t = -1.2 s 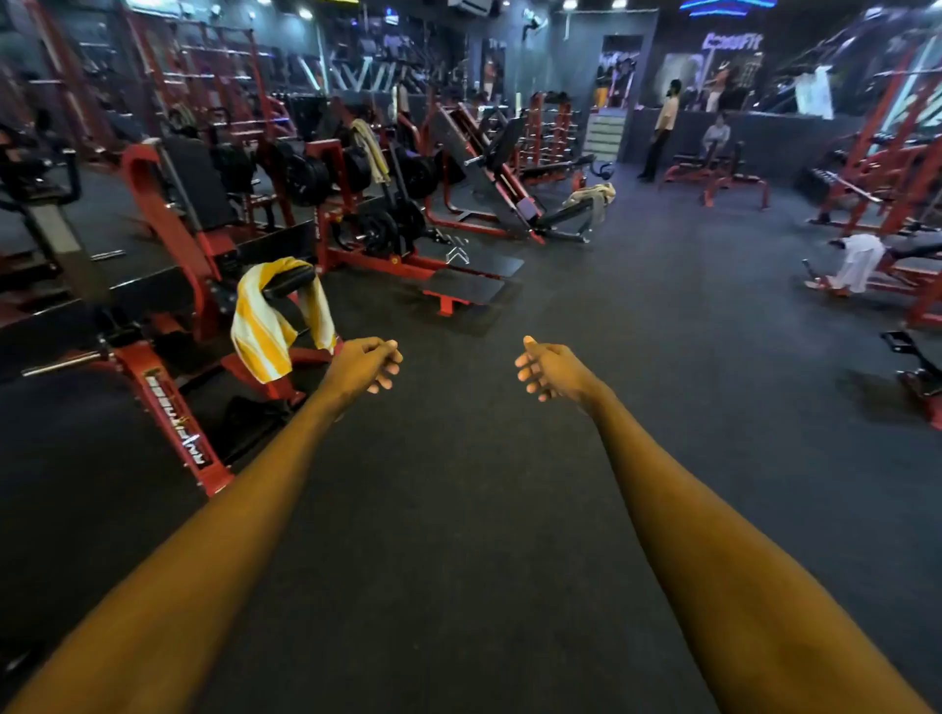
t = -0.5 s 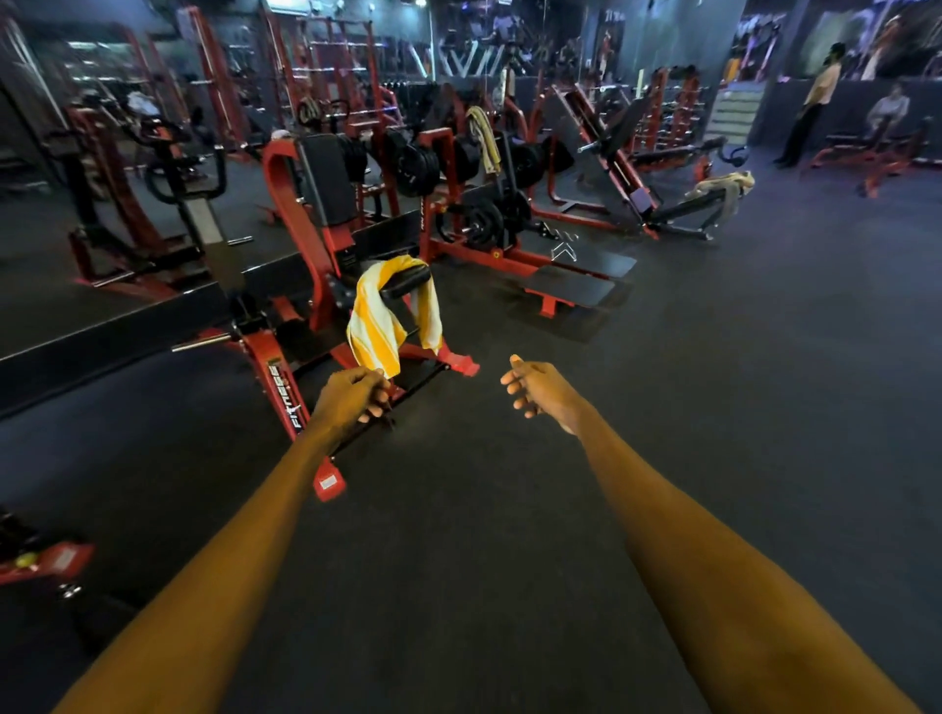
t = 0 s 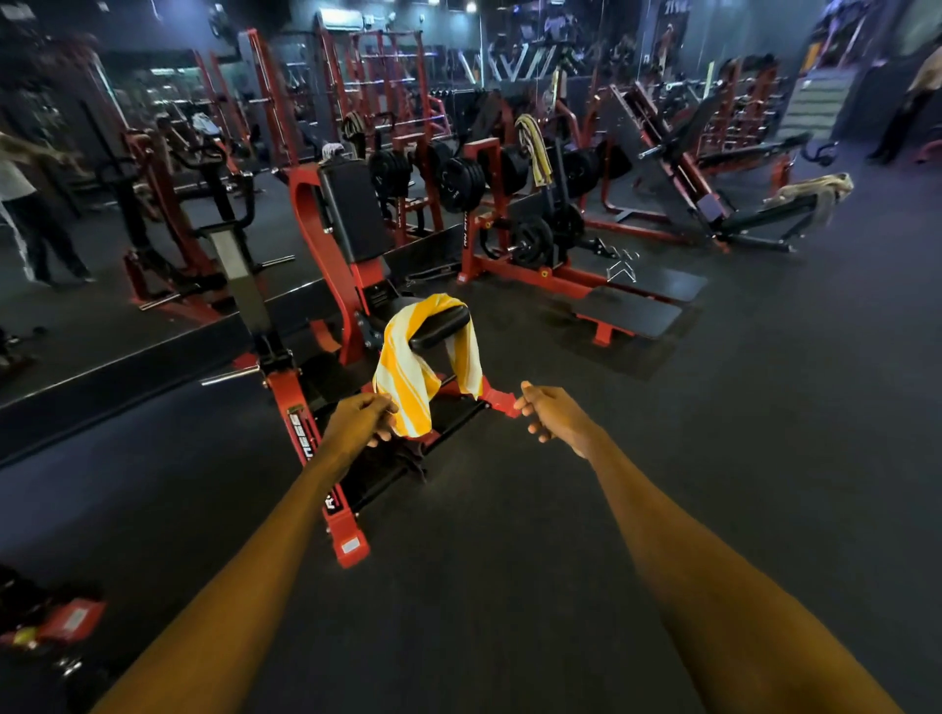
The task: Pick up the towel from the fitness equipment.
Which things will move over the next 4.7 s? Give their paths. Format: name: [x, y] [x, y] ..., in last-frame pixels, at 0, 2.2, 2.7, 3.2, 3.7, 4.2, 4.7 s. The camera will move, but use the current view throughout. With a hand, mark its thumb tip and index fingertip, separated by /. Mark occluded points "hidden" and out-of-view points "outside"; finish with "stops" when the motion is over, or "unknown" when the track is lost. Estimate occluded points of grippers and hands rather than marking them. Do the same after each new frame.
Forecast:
yellow and white striped towel: [412, 358] [411, 311] [498, 255] [570, 213] [583, 204] [575, 181] [568, 167]
left hand: [388, 398]/[397, 415] [424, 237]/[428, 240] [490, 200]/[493, 205] [532, 179]/[535, 184] [545, 162]/[547, 165] [547, 142]/[549, 146] [542, 135]/[544, 138]
right hand: [525, 384]/[517, 411] [439, 276]/[442, 271] [531, 220]/[537, 223] [578, 196]/[581, 195] [589, 177]/[591, 177] [585, 162]/[587, 163] [578, 148]/[581, 150]

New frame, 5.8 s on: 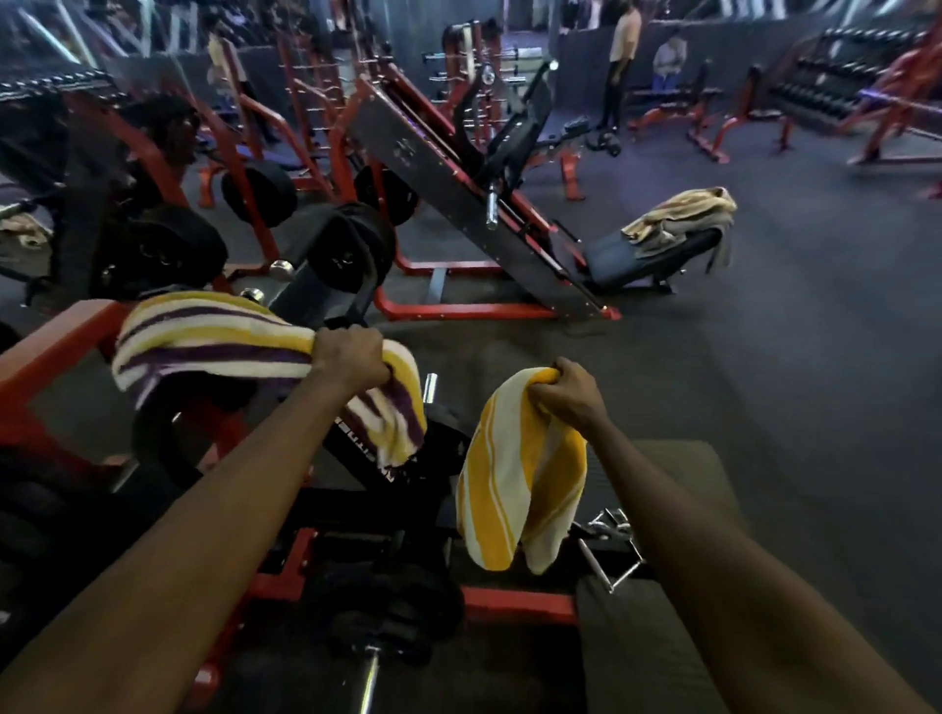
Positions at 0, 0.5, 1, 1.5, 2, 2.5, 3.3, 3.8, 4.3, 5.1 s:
yellow and white striped towel: [521, 471] [638, 504] outside outside outside hidden hidden hidden hidden hidden
purple, yellow and white striped towel: [272, 358] [573, 411] [822, 555] outside outside outside hidden hidden hidden hidden
left hand: [380, 367]/[367, 345] [601, 369]/[579, 359] [923, 522]/[890, 493] outside outside unknown
right hand: [538, 394]/[549, 390] [688, 422]/[711, 431] outside unknown

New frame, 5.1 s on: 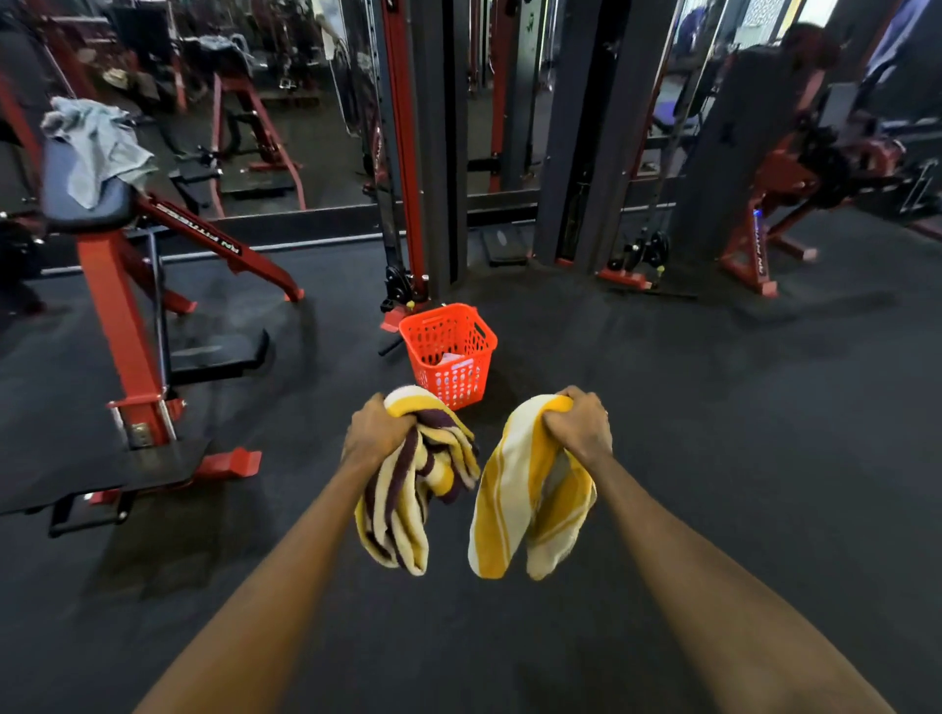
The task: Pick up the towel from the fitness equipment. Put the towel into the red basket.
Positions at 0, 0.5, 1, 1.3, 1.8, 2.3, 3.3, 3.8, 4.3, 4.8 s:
yellow and white striped towel: [530, 489] [504, 371] [489, 310] [465, 288] [450, 307] [458, 338] [428, 345] [428, 345] hidden hidden
purple, yellow and white striped towel: [414, 474] [420, 379] [423, 308] [418, 287] [414, 283] [432, 301] [450, 349] [450, 349] hidden hidden
left hand: [409, 415]/[399, 409] [423, 317]/[412, 316] [422, 255]/[411, 257] [417, 240]/[406, 243] [414, 244]/[408, 244] [429, 269]/[422, 268] [412, 276]/[416, 273] [337, 200]/[344, 198] [227, 189]/[237, 186] [183, 198]/[192, 197]
right hand: [550, 414]/[548, 398] [518, 310]/[515, 304] [488, 254]/[485, 247] [468, 240]/[465, 233] [444, 261]/[442, 256] [453, 302]/[450, 306] [437, 277]/[433, 276] [361, 200]/[361, 201] [254, 181]/[253, 185] [222, 179]/[220, 182]

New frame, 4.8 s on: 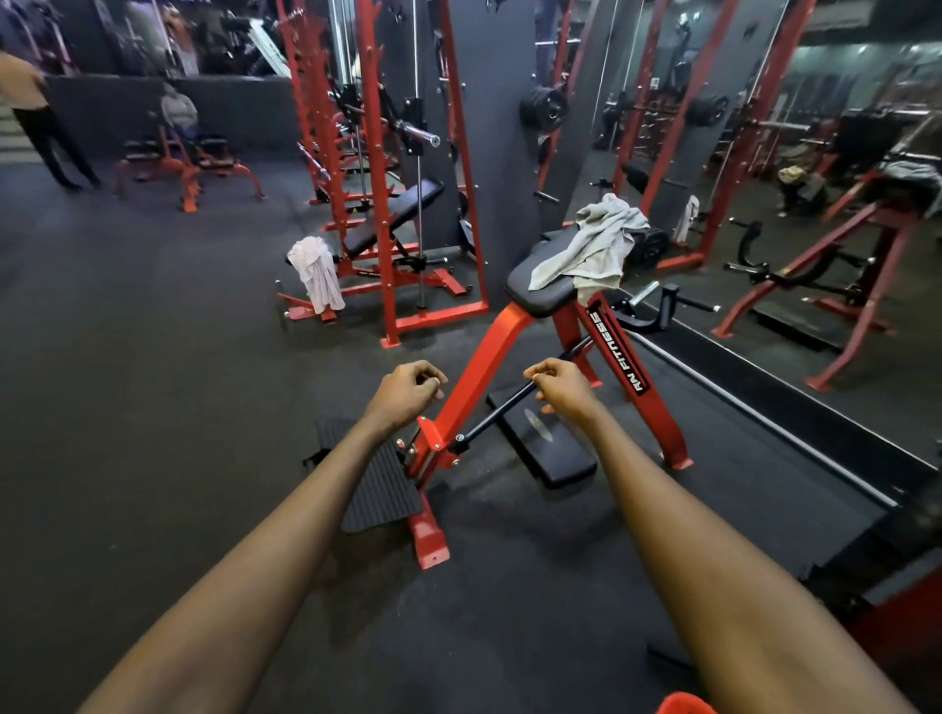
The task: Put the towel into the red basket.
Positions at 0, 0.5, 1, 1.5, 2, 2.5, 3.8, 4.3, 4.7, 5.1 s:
light grey towel: [593, 246] [593, 246] [593, 246] [593, 246] [593, 246] [580, 243] [349, 292] [297, 288] [242, 285] [223, 269]
left hand: [433, 381]/[445, 386] [456, 310]/[467, 313] [470, 266]/[480, 267] [495, 240]/[503, 240] [497, 231]/[503, 232] [490, 238]/[496, 239] [245, 279]/[255, 277] [191, 272]/[200, 271] [134, 260]/[144, 259] [132, 242]/[140, 241]
right hand: [539, 376]/[528, 380] [553, 309]/[544, 310] [554, 266]/[552, 276] [578, 234]/[584, 247] [580, 228]/[618, 218] [575, 232]/[596, 222] [338, 247]/[345, 246] [283, 245]/[293, 244] [233, 242]/[244, 242] [211, 228]/[224, 228]

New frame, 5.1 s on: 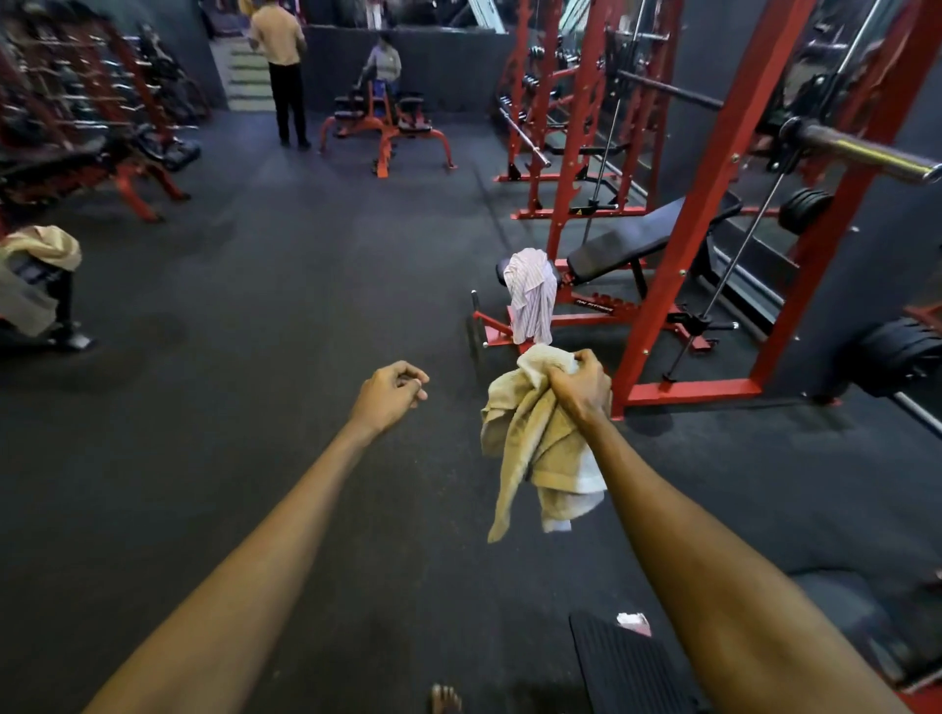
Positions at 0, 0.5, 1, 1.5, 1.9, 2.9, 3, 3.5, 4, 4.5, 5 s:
light grey towel: [543, 439] [502, 322] [490, 260] [522, 233] [540, 221] [565, 247] [568, 251] [567, 260] [580, 243] [580, 226] [577, 230]
pink and white striped towel: [531, 294] [531, 294] [531, 294] [531, 294] [531, 294] [531, 294] [531, 294] [529, 291] [557, 267] [564, 248] [582, 249]
left hand: [412, 383]/[426, 383] [412, 262]/[422, 261] [429, 219]/[436, 218] [474, 207]/[479, 206] [499, 198]/[503, 199] [535, 236]/[527, 236] [539, 242]/[527, 240] [539, 257]/[534, 253] [561, 221]/[565, 227] [581, 198]/[585, 201] [600, 187]/[598, 193]
right hand: [549, 365]/[565, 360] [513, 270]/[524, 268] [502, 226]/[512, 224] [535, 205]/[543, 204] [553, 197]/[560, 197] [576, 236]/[585, 240] [576, 242]/[586, 245] [575, 253]/[585, 255] [589, 235]/[597, 239] [595, 211]/[600, 216] [601, 212]/[612, 217]

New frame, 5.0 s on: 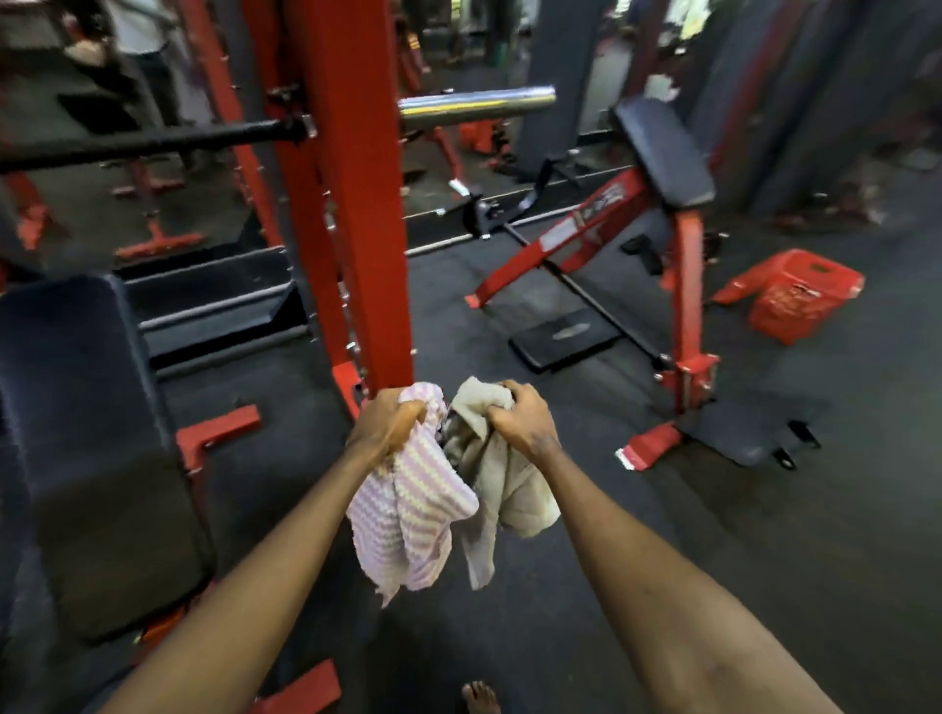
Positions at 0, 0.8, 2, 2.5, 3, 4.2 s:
light grey towel: [497, 471] outside outside outside outside outside
pink and white striped towel: [408, 498] [754, 485] outside outside outside [904, 222]
left hand: [421, 409]/[419, 421] [861, 394]/[852, 397] outside outside outside outside/[941, 174]
right hand: [490, 410]/[486, 395] outside outside outside outside outside

